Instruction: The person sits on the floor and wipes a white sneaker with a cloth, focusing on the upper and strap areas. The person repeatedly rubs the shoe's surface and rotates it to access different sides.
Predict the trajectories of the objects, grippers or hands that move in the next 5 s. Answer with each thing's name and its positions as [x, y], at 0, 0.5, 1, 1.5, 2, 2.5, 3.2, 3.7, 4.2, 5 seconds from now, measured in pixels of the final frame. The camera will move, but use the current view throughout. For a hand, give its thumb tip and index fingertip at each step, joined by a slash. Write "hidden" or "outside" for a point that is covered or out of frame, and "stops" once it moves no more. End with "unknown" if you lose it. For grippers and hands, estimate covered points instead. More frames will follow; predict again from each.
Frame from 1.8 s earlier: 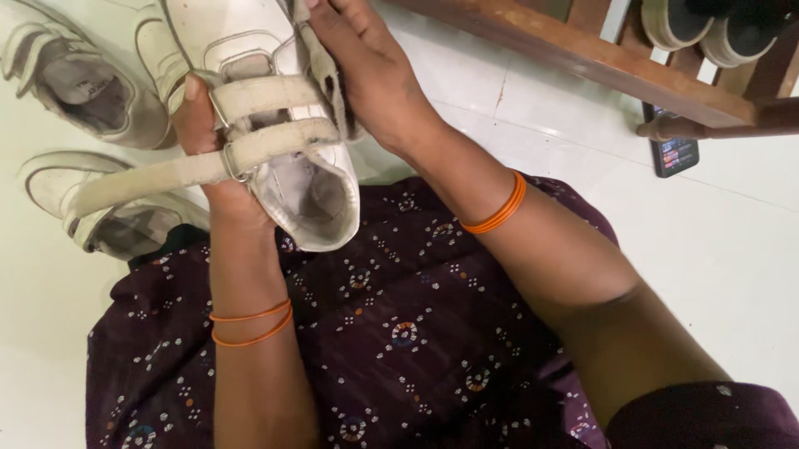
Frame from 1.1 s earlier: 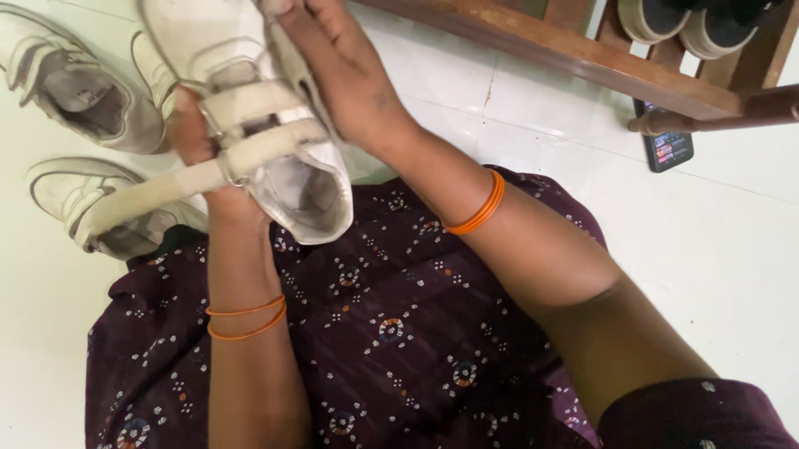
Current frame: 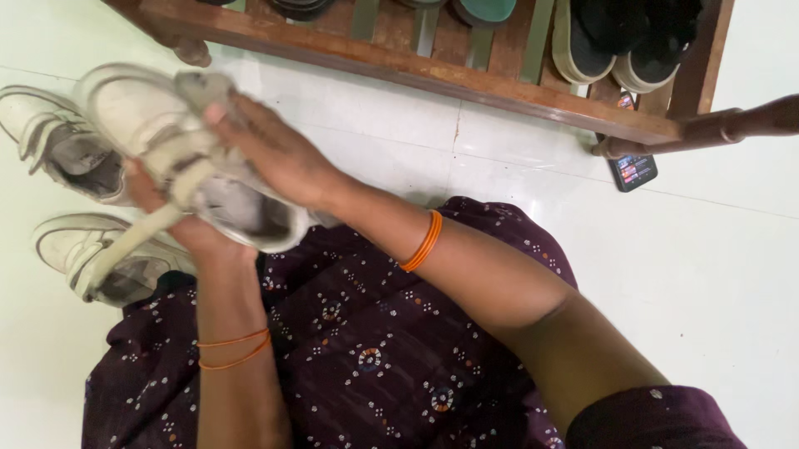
white velcro sneaker: [185, 156] [214, 155] [207, 161] [155, 158] [231, 159] [240, 159] [233, 146] [153, 151] [162, 163] [189, 155]
grey cloth: [210, 100] [240, 71] [179, 59] [196, 113] [223, 73] [252, 78] [280, 120] [215, 117] [180, 94] [219, 103]
left hand: [124, 170]/[173, 128] [154, 148]/[202, 129] [145, 160]/[197, 135] [103, 186]/[142, 139] [172, 156]/[229, 127] [173, 150]/[237, 128] [156, 152]/[207, 125] [87, 180]/[129, 132] [113, 171]/[157, 125] [129, 166]/[169, 124]
right hand: [225, 121]/[231, 99] [238, 66]/[233, 13] [229, 108]/[215, 68] [238, 147]/[226, 112] [263, 119]/[245, 83] [261, 99]/[255, 79] [279, 93]/[265, 112] [250, 136]/[243, 113] [223, 141]/[207, 102] [250, 139]/[247, 111]

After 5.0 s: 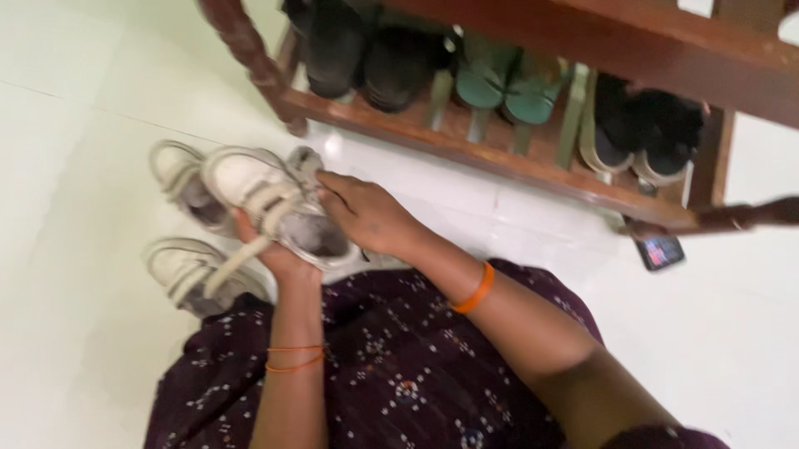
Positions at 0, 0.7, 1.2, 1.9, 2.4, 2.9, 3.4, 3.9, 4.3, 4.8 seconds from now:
white velcro sneaker: [275, 206] [246, 202] [292, 205] [316, 201] [358, 212] [321, 221] [307, 231] [322, 259] [296, 243] [283, 233]
grey cloth: [306, 168] [291, 171] [306, 147] [341, 151] [366, 134] [287, 166] [299, 168] [320, 170] [308, 195] [303, 184]
left hand: [232, 211]/[264, 182] [202, 223]/[231, 183] [248, 207]/[288, 179] [271, 204]/[305, 180] [319, 206]/[354, 190] [276, 203]/[303, 181] [264, 218]/[297, 197] [285, 248]/[317, 228] [252, 235]/[283, 215] [241, 234]/[281, 209]
right hand: [326, 196]/[323, 175] [311, 193]/[305, 172] [315, 171]/[320, 139] [342, 170]/[329, 159] [371, 152]/[358, 130] [318, 198]/[302, 168] [328, 213]/[327, 176] [344, 198]/[338, 168] [327, 222]/[322, 207] [327, 217]/[317, 194]

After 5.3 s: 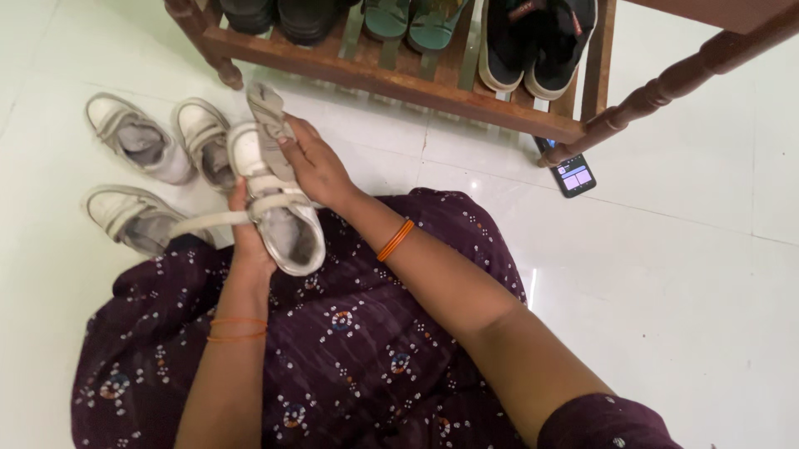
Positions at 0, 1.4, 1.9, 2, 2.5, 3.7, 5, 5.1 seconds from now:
white velcro sneaker: [275, 197] [298, 192] [282, 189] [274, 188] [252, 184] [267, 183] [285, 192] [310, 193]
grey cloth: [271, 125] [348, 180] [348, 180] [348, 180] [357, 195] [263, 112] [235, 122] [232, 115]
left hand: [235, 181]/[271, 173] [255, 178]/[317, 171] [235, 176]/[297, 165] [227, 177]/[287, 163] [209, 186]/[242, 166] [224, 175]/[252, 165] [244, 182]/[281, 171] [282, 175]/[310, 187]
right hand: [285, 141]/[279, 118] [614, 187]/[610, 161] [617, 193]/[616, 182] [555, 220]/[544, 212] [346, 207]/[346, 199] [244, 110]/[245, 98] [254, 132]/[225, 122] [258, 133]/[227, 126]

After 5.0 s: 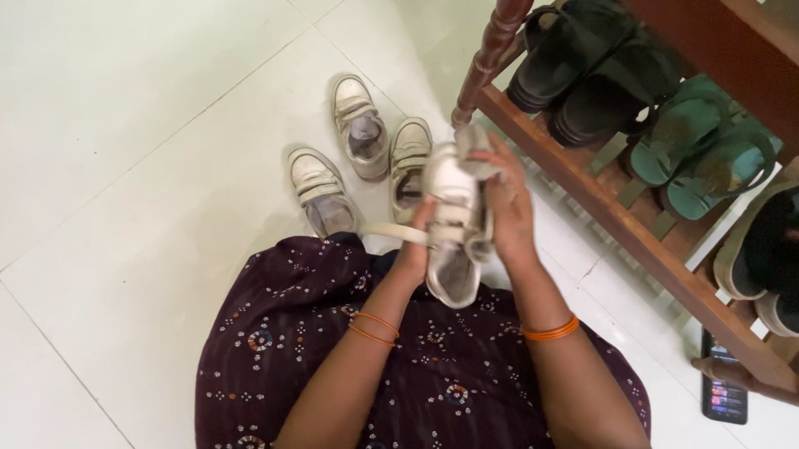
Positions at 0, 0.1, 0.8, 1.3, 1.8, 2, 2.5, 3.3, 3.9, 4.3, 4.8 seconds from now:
white velcro sneaker: [453, 224] [468, 235] [422, 204] [393, 188] [460, 217] [382, 191] [442, 174] [486, 190] [393, 158] [456, 192] [493, 227]
grey cloth: [476, 156] [479, 150] [448, 168] [471, 183] [501, 174] [433, 193] [499, 200] [457, 173] [490, 162] [483, 154] [536, 149]
left hand: [428, 197]/[458, 203] [459, 209]/[467, 228] [385, 193]/[416, 182] [349, 188]/[386, 167] [427, 189]/[467, 193] [339, 190]/[383, 167] [422, 183]/[417, 162] [468, 217]/[435, 174] [366, 173]/[388, 149] [428, 187]/[452, 176] [466, 207]/[490, 210]
right hand: [492, 176]/[471, 153] [495, 179]/[472, 159] [454, 186]/[450, 167] [489, 180]/[476, 166] [498, 164]/[497, 153] [437, 201]/[451, 174] [492, 179]/[496, 158] [438, 208]/[453, 158] [495, 174]/[498, 153] [472, 190]/[456, 162] [525, 148]/[529, 135]

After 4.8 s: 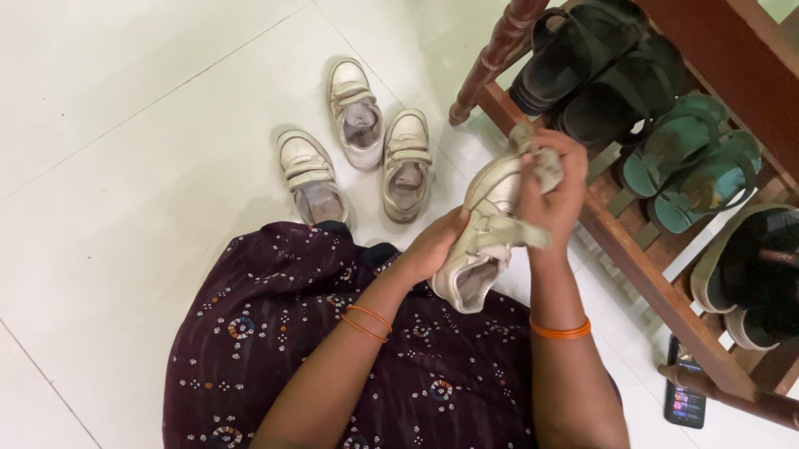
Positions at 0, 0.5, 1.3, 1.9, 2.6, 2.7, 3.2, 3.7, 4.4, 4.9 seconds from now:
white velcro sneaker: [484, 233] [475, 233] [463, 206] [411, 159] [427, 171] [426, 167] [405, 154] [456, 222] [446, 234] [422, 195]
grey cloth: [537, 160] [506, 143] [518, 144] [464, 213] [464, 177] [467, 166] [493, 183] [467, 164] [445, 181] [461, 164]
left hand: [461, 210]/[482, 215] [451, 215]/[472, 223] [429, 195]/[461, 203] [385, 167]/[385, 155] [433, 202]/[402, 162] [436, 204]/[407, 159] [388, 167]/[388, 151] [432, 199]/[440, 177] [429, 196]/[455, 201] [389, 188]/[413, 181]
right hand: [527, 157]/[532, 144] [536, 142]/[526, 151] [512, 156]/[520, 130] [444, 215]/[453, 169] [441, 215]/[442, 181] [441, 213]/[441, 171] [504, 183]/[503, 157] [469, 194]/[466, 162] [447, 191]/[443, 178] [460, 181]/[458, 181]

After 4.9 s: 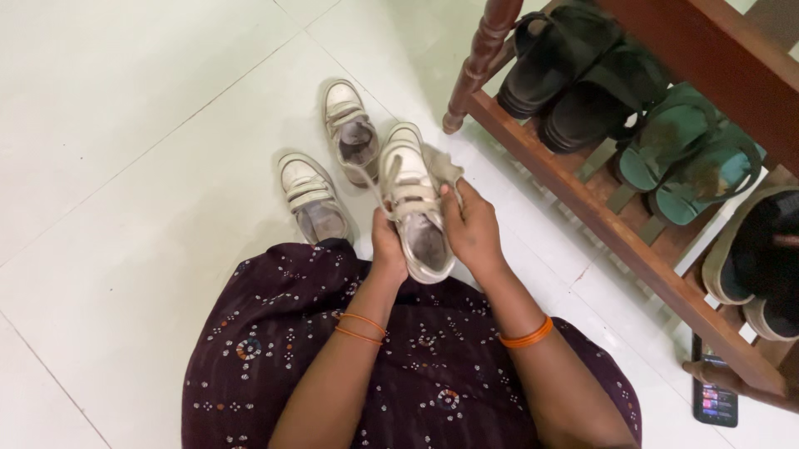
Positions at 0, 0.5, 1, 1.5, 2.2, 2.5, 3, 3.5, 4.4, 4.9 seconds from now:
white velcro sneaker: [415, 206] [398, 196] [472, 222] [465, 211] [434, 194] [440, 178] [438, 176] [482, 204] [461, 205] [425, 221]
grey cloth: [443, 172] [452, 216] [522, 203] [539, 151] [556, 141] [449, 202] [433, 186] [561, 149] [541, 188] [468, 201]
left hand: [382, 203]/[405, 194] [370, 197]/[391, 181] [446, 240]/[437, 174] [454, 244]/[442, 194] [444, 222]/[427, 200] [434, 223]/[419, 200] [430, 215]/[420, 201] [473, 250]/[460, 208] [438, 227]/[397, 165] [399, 210]/[437, 209]
right hand: [444, 189]/[444, 189] [427, 222]/[438, 193] [522, 214]/[512, 201] [528, 174]/[536, 146] [543, 174]/[574, 156] [453, 222]/[453, 188] [423, 213]/[448, 173] [555, 167]/[579, 129] [521, 197]/[526, 168] [465, 196]/[466, 188]

